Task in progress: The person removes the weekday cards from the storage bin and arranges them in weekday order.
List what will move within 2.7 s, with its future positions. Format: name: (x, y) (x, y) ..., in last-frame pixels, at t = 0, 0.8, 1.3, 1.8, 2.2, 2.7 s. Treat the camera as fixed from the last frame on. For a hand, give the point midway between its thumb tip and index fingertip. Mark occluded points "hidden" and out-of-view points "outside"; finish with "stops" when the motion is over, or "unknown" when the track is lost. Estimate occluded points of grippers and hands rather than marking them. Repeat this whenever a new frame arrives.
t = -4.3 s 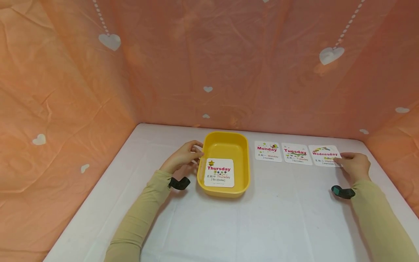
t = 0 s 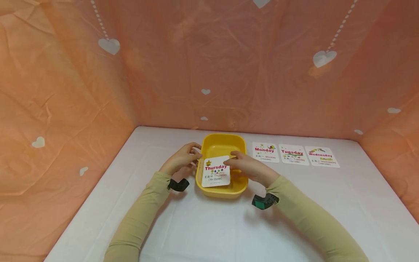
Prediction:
Thursday flashcard: (216, 172) (216, 171) (217, 168) (218, 163) (222, 161) (228, 154)
right hand: (225, 159) (223, 159) (224, 159) (228, 155) (231, 152) (237, 146)

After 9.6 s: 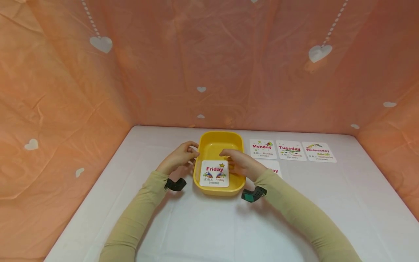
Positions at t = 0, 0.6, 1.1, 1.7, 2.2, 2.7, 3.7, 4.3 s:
Friday flashcard: (214, 173) (214, 173) (214, 171) (213, 171) (214, 171) (214, 171) (219, 162) (221, 160)
right hand: (219, 155) (218, 156) (219, 155) (219, 156) (218, 157) (219, 160) (225, 151) (227, 148)

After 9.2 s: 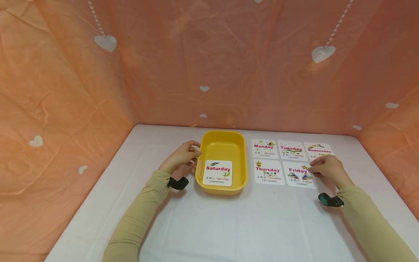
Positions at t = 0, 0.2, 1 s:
right hand: (308, 170) (307, 170) (287, 149)

